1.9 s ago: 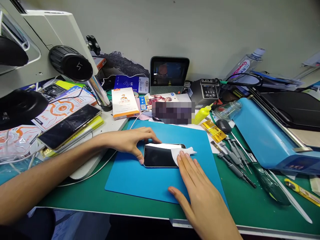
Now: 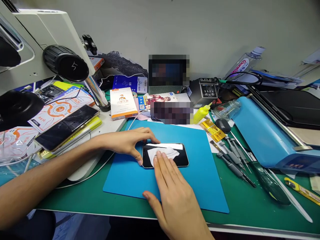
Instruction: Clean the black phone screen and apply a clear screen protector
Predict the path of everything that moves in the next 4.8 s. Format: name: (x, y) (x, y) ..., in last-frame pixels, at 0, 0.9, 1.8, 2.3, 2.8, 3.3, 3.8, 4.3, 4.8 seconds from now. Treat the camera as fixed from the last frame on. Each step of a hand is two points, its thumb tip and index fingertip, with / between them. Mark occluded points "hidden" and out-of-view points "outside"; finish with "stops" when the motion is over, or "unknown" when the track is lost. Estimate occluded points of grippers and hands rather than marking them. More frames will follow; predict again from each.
white cleaning cloth: (162, 155) (174, 148) (152, 145) (152, 160) (185, 158) (169, 142) (154, 157) (162, 153) (170, 151)
left hand: (144, 165)/(161, 144) (145, 165)/(160, 145) (146, 159)/(164, 133) (140, 146)/(160, 134) (149, 141)/(160, 136) (150, 139)/(158, 132) (151, 135)/(157, 131) stops
right hand: (146, 189)/(153, 158) (151, 176)/(164, 148) (130, 170)/(142, 147) (136, 190)/(141, 164) (172, 183)/(176, 159) (145, 161)/(160, 140) (134, 189)/(143, 161) (143, 182)/(152, 155) (153, 178)/(161, 152)

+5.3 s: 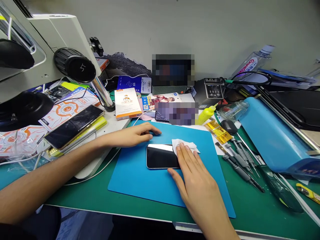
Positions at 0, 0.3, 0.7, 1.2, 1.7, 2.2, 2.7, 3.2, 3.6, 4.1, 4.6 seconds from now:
white cleaning cloth: (185, 147) (187, 161) (191, 160) (189, 149) (188, 146) (190, 153) (191, 157) (191, 158) (188, 147) (188, 146) (190, 152)
right hand: (170, 170)/(178, 147) (173, 189)/(179, 161) (178, 189)/(185, 160) (173, 174)/(182, 146) (170, 169)/(182, 142) (173, 179)/(185, 150) (172, 187)/(185, 156) (169, 186)/(184, 156) (170, 172)/(182, 145) (168, 168)/(181, 141) (170, 179)/(183, 150)

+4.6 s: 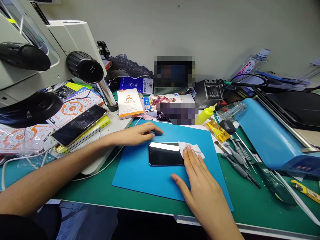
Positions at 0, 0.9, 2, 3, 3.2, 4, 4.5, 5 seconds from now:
white cleaning cloth: (190, 150) (191, 147) (193, 147) (178, 155) (173, 144) (164, 144) (158, 142) (154, 144)
left hand: (156, 135)/(163, 134) (156, 136)/(163, 134) (156, 135)/(163, 134) (155, 135)/(163, 134) (155, 135)/(163, 134) (149, 133)/(161, 132) stops
right hand: (172, 175)/(185, 148) (173, 170)/(184, 145) (176, 165)/(186, 143) (159, 183)/(169, 155) (155, 168)/(164, 143) (145, 171)/(156, 146) (140, 166)/(150, 142) (137, 170)/(146, 146)

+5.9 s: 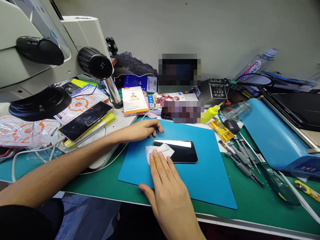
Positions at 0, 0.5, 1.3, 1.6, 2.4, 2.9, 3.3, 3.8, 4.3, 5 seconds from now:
white cleaning cloth: (158, 153) (159, 145) (171, 150) (180, 152) (200, 149) (206, 154) (202, 147) (190, 141) (188, 153) (190, 152)
left hand: (155, 131)/(161, 132) (160, 127)/(160, 129) (161, 130)/(160, 131) (163, 132)/(161, 134) (167, 134)/(160, 140) (166, 163)/(163, 138) (166, 161)/(163, 137) (164, 159)/(163, 135) (151, 146)/(159, 133) (135, 144)/(146, 146)
right hand: (141, 182)/(149, 156) (140, 170)/(150, 147) (157, 173)/(161, 152) (165, 174)/(167, 153) (186, 167)/(191, 145) (191, 177)/(199, 153) (186, 171)/(194, 146) (172, 162)/(180, 140) (174, 181)/(179, 153) (177, 179)/(182, 152)

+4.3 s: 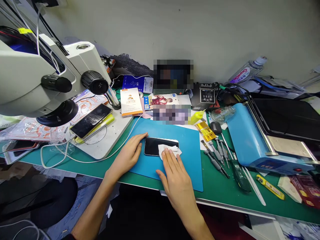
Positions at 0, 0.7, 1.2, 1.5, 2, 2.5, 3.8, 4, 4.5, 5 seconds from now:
black smartphone: (161, 147) (161, 147) (161, 147) (161, 147) (161, 147) (161, 147) (162, 150) (160, 149) (164, 138) (162, 150)
white cleaning cloth: (169, 151) (171, 150) (178, 140) (179, 152) (179, 147) (178, 144) (184, 149) (191, 155) (189, 161) (189, 161)
left hand: (142, 144)/(148, 134) (129, 142)/(137, 144) (128, 147)/(130, 156) (128, 148)/(130, 156) (129, 148)/(132, 155) (132, 146)/(138, 151) (152, 157)/(153, 140) (153, 157)/(152, 139) (159, 130)/(171, 127) (174, 138)/(174, 140)
right hand: (157, 170)/(161, 151) (160, 169)/(164, 150) (163, 157)/(173, 139) (163, 172)/(173, 152) (163, 164)/(173, 145) (164, 160)/(175, 143) (179, 159)/(176, 147) (187, 158)/(184, 155) (205, 142)/(207, 132) (197, 117)/(203, 112)

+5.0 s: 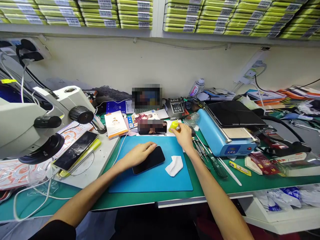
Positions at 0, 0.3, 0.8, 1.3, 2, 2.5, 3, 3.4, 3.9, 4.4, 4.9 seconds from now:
white cleaning cloth: (174, 166) (174, 166) (174, 166) (174, 166) (174, 166) (174, 166) (174, 166) (174, 166) (175, 161) (164, 159) (159, 154)
yellow squeeze bottle: (174, 127) (185, 140) (161, 171) (153, 173) (167, 172) (175, 171) (187, 144) (179, 138) stops
left hand: (157, 145)/(158, 148) (158, 152)/(163, 147) (140, 167)/(137, 148) (141, 169)/(137, 147) stops
right hand: (172, 125)/(176, 119) (181, 143)/(184, 135) (162, 176)/(160, 164) (155, 176)/(151, 164) (168, 175)/(165, 163) (175, 175)/(174, 163) (184, 147)/(190, 137) (178, 143)/(187, 131) (174, 167)/(170, 164) (164, 174)/(162, 158) (153, 172)/(154, 154)

